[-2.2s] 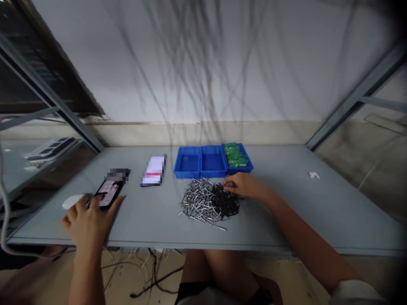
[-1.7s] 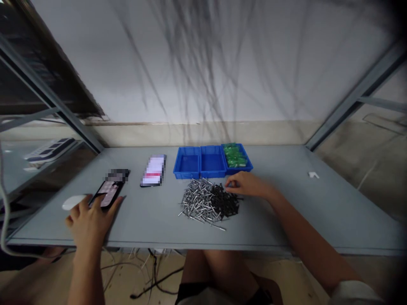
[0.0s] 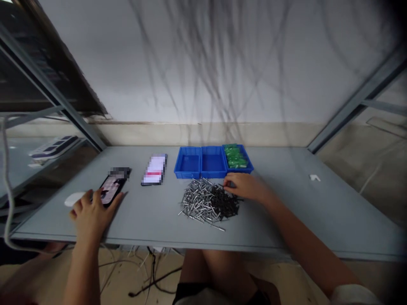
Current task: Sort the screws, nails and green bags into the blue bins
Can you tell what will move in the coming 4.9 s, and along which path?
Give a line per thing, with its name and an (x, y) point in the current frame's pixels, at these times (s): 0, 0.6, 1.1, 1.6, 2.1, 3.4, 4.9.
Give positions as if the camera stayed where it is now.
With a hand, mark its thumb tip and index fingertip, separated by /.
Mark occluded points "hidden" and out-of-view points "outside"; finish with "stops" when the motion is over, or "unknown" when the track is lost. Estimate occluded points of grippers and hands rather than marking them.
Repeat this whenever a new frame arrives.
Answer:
black screw: (225, 186) (225, 170) (221, 169) hidden hidden hidden hidden
black screw: hidden hidden hidden hidden (227, 182) (233, 165) (222, 172)
left hand: (120, 194)/(102, 189) (124, 190)/(105, 185) (124, 189)/(105, 183) (124, 191)/(106, 184) (115, 194)/(103, 189) (110, 195)/(96, 188) (123, 182)/(105, 173)
right hand: (226, 187)/(226, 188) (226, 171)/(224, 171) (223, 169)/(220, 170) (223, 177)/(221, 175) (228, 183)/(227, 182) (233, 162)/(233, 165) (224, 175)/(220, 171)

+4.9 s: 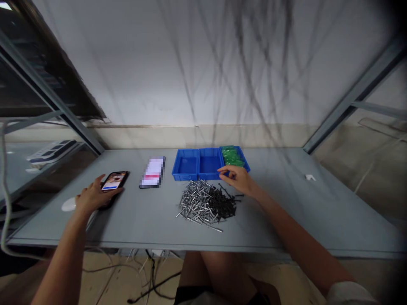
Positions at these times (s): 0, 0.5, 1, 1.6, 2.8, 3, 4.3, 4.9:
black screw: hidden hidden (220, 183) (225, 167) (226, 163) (224, 162) hidden hidden
left hand: (122, 184)/(103, 176) (121, 185)/(104, 178) (121, 184)/(104, 178) (110, 202)/(94, 198) (112, 203)/(91, 197) (116, 199)/(96, 189) (171, 157)/(170, 154) (175, 158)/(173, 155)
right hand: (221, 176)/(217, 172) (223, 184)/(218, 181) (222, 184)/(220, 185) (223, 166)/(224, 169) (225, 164)/(225, 167) (224, 163)/(224, 165) (224, 188)/(219, 189) (226, 186)/(223, 187)

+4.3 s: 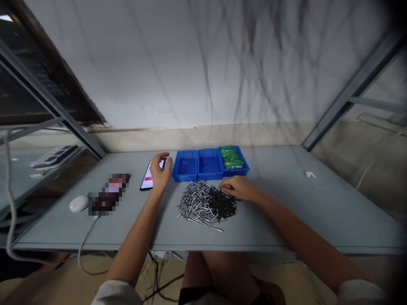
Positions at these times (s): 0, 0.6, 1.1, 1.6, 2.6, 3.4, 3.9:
black smartphone: (110, 194) (110, 194) (115, 187) (110, 194) hidden (123, 184) (123, 184)
white earbuds: (310, 175) (310, 175) (310, 175) (310, 175) (310, 175) (280, 189) (259, 199)
white charging cable: (83, 246) (83, 246) (83, 246) hidden hidden (78, 252) (92, 236)
black screw: (220, 188) (220, 188) (221, 187) (221, 184) (219, 168) hidden hidden
left hand: (171, 158)/(169, 156) (174, 160)/(173, 156) (124, 179)/(103, 177) (115, 203)/(93, 197) unknown
right hand: (223, 188)/(218, 189) (226, 186)/(222, 187) (226, 185)/(224, 187) (226, 182)/(224, 184) (221, 170)/(219, 171) (297, 166)/(299, 166) (263, 202)/(258, 202)

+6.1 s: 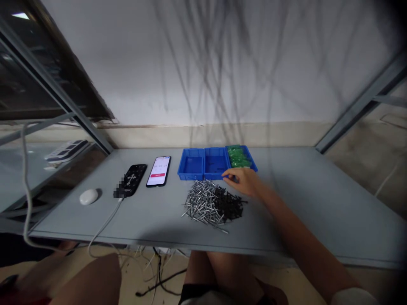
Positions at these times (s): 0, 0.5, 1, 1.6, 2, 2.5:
black screw: hidden (225, 190) (228, 176) (226, 168) (224, 169) hidden
right hand: (226, 179)/(222, 178) (229, 190)/(224, 190) (229, 177)/(227, 178) (228, 167)/(226, 169) (225, 168)/(224, 168) (226, 186)/(223, 187)

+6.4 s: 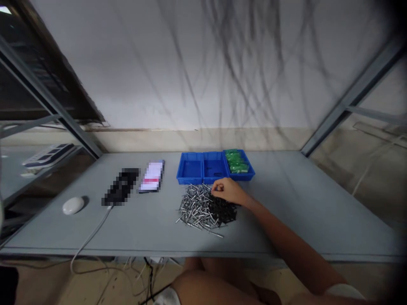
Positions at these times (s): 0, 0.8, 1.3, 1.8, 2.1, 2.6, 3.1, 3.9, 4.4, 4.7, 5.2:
black screw: (212, 191) (218, 175) (218, 174) (216, 175) hidden hidden hidden hidden hidden hidden hidden
black screw: hidden hidden hidden hidden hidden (211, 192) (213, 188) (218, 174) (217, 174) (217, 175) hidden
right hand: (214, 193)/(213, 194) (223, 171)/(225, 172) (222, 171)/(224, 172) (220, 177)/(216, 176) (213, 191)/(209, 191) (213, 193)/(209, 193) (214, 190)/(212, 192) (221, 173)/(223, 173) (220, 175)/(218, 175) (222, 176)/(219, 176) (213, 192)/(210, 192)

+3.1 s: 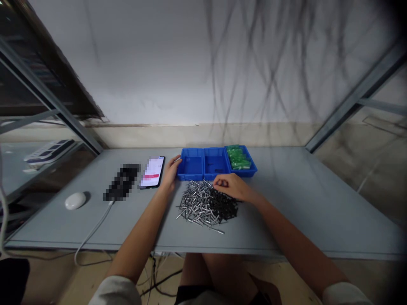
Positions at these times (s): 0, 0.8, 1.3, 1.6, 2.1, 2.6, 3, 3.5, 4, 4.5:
black screw: (214, 185) (219, 170) (218, 170) (218, 171) hidden hidden hidden hidden hidden hidden
black screw: hidden hidden hidden hidden hidden hidden (210, 189) (213, 185) (219, 173) (219, 172)
right hand: (215, 187)/(213, 188) (223, 169)/(224, 169) (221, 172)/(220, 172) (223, 172)/(220, 172) (214, 188)/(211, 188) (212, 192)/(209, 189) (212, 192)/(209, 190) (214, 189)/(214, 189) (223, 173)/(226, 173) (223, 170)/(225, 171)

